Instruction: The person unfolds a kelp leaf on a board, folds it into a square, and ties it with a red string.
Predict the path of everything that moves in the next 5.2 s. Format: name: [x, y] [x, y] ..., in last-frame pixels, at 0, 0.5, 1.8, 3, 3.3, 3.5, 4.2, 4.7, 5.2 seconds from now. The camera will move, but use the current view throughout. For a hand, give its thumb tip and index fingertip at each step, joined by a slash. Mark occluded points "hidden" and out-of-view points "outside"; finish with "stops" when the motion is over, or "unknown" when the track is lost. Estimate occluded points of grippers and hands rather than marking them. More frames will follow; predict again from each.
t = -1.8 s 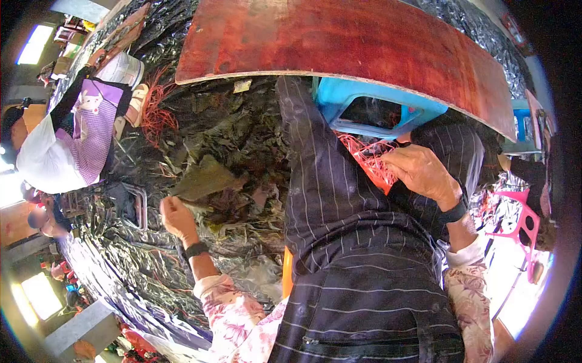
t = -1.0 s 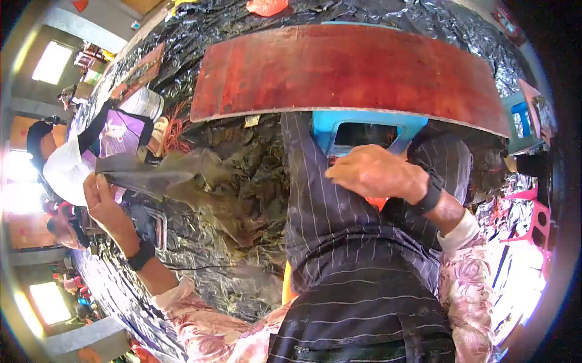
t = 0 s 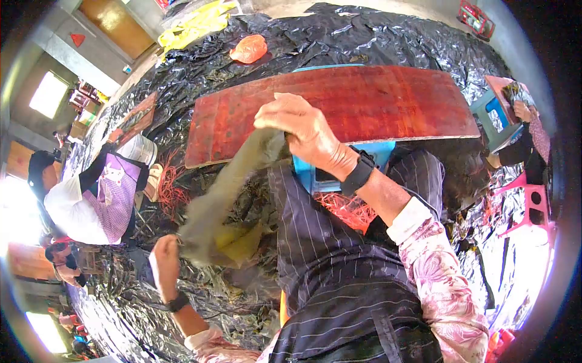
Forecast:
large olive-green kelp leaf: [223, 204] [255, 255] [303, 204] [295, 179] [292, 150] [329, 133] [358, 139] [329, 62] [355, 85]
left hand: [170, 240]/[168, 235] [236, 200]/[267, 191] [283, 177]/[279, 177] [248, 140]/[251, 130] [265, 222]/[256, 206] [269, 208]/[261, 197] [243, 213]/[243, 212] [120, 85]/[116, 82] [286, 126]/[285, 107]
right hand: [282, 131]/[260, 124] [276, 247]/[264, 249] [306, 161]/[294, 158] [299, 128]/[290, 139] [321, 69]/[307, 75] [360, 37]/[338, 32] [439, 53]/[425, 38] [458, 37]/[443, 31] [441, 92]/[441, 90]

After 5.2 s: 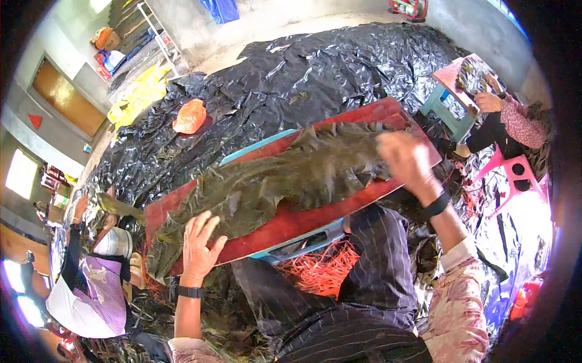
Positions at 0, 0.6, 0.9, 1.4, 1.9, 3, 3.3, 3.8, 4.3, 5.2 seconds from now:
large olive-green kelp leaf: [277, 181] [277, 193] [276, 187] [273, 189] [265, 187] [299, 178] [302, 179] [271, 198] [245, 212] [228, 223]
left hand: [224, 239]/[217, 220] [240, 233]/[238, 211] [269, 232]/[272, 213] [270, 231]/[273, 212] [270, 231]/[274, 212] [272, 232]/[280, 215] [271, 232]/[280, 215] [234, 254]/[237, 241] [166, 255]/[163, 252] [150, 273]/[153, 277]
right hand: [383, 149]/[383, 144] [294, 140]/[293, 137] [300, 155]/[302, 153] [258, 162]/[267, 157] [244, 169]/[241, 164] [356, 151]/[349, 132] [354, 184]/[346, 158] [390, 149]/[389, 127] [245, 225]/[226, 200] [234, 229]/[230, 225]

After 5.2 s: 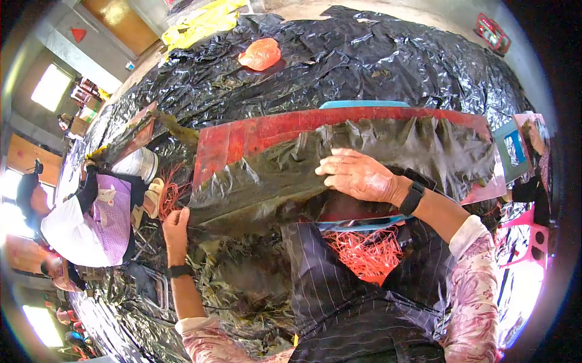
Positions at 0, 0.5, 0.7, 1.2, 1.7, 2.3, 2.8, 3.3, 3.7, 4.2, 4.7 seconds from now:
large olive-green kelp leaf: [318, 177] [338, 161] [331, 175] [329, 166] [335, 163] [330, 159] [330, 159] [331, 161] [332, 162] [347, 159] [363, 159]
left hand: [186, 210]/[187, 216] [170, 153]/[169, 149] [229, 152]/[225, 144] [257, 121]/[255, 111] [243, 187]/[226, 161] [196, 197]/[197, 192] [183, 191]/[184, 174] [186, 203]/[185, 200] [231, 196]/[217, 174] [274, 180]/[257, 154] [290, 167]/[278, 138]
right hand: [334, 187]/[329, 181] [339, 190]/[332, 181] [329, 137]/[328, 125] [336, 126]/[340, 123] [375, 142]/[373, 113] [407, 175]/[407, 148] unknown

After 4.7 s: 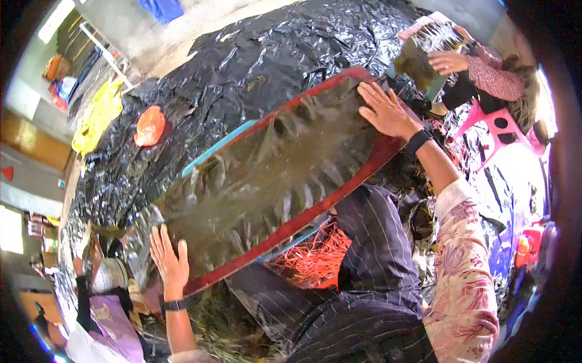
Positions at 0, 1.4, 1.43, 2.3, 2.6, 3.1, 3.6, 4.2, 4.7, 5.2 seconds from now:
large olive-green kelp leaf: [268, 177] [237, 163] stops
narrow dark green kelp leaf: hidden [239, 316] [239, 320] [231, 312] [248, 297] [251, 295] [268, 299] [237, 270] [239, 243] [212, 264]
left hand: [181, 243]/[161, 226] [228, 333]/[233, 333] [223, 337]/[227, 336] [221, 343]/[219, 335] [243, 331]/[238, 309] [235, 318]/[237, 311] [240, 318]/[243, 309] [244, 307]/[235, 297] [244, 306]/[237, 301] [178, 348]/[166, 343]
right hand: [362, 110]/[361, 88] [359, 214]/[353, 210] [358, 215]/[352, 211] [226, 305]/[222, 312] [251, 304]/[236, 299] [266, 302]/[256, 309] [269, 312]/[259, 312] [214, 342]/[203, 323] [215, 347]/[195, 317] [269, 230]/[245, 207]

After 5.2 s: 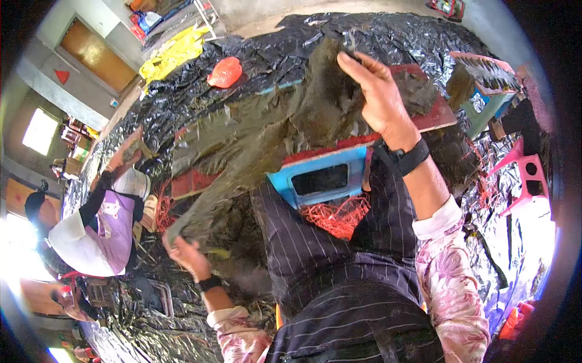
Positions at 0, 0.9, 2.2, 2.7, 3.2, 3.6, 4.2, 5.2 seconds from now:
narrow dark green kelp leaf: [264, 150] [313, 123] stops
left hand: [178, 235]/[169, 227] [259, 128]/[255, 106] [251, 225]/[257, 231] [250, 228]/[249, 234] [226, 251]/[227, 254] [228, 247]/[228, 250] [231, 224]/[231, 225] [233, 208]/[226, 206]
right hand: [344, 63]/[334, 56] [370, 81]/[368, 66] [382, 130]/[382, 101] [399, 160]/[399, 149] [389, 161]/[388, 156] [389, 163]/[390, 158] [392, 163]/[394, 158] [384, 165]/[390, 163]

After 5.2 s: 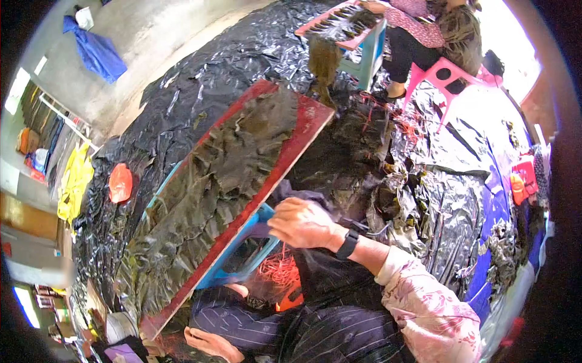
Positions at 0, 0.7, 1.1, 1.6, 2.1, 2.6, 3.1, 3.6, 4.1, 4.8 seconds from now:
large olive-green kelp leaf: [207, 195] [207, 195] [207, 195] [186, 241] [166, 247] [199, 194] [194, 193] [192, 196] [195, 204] [186, 213]
left hand: [190, 331]/[186, 329] [180, 347]/[187, 334] [155, 330]/[156, 315] [133, 323]/[131, 318] [83, 312]/[84, 304] [205, 218]/[202, 214] [200, 227]/[197, 216] [201, 229]/[192, 206] [190, 239]/[167, 218] [153, 272]/[128, 267]
right hand: [273, 234]/[279, 225] [254, 236]/[250, 232] [182, 252]/[166, 243] [195, 247]/[177, 237] [190, 253]/[175, 241] [209, 212]/[207, 200] [184, 214]/[190, 207] [188, 184]/[190, 185] [202, 159]/[195, 139] [189, 223]/[173, 200]

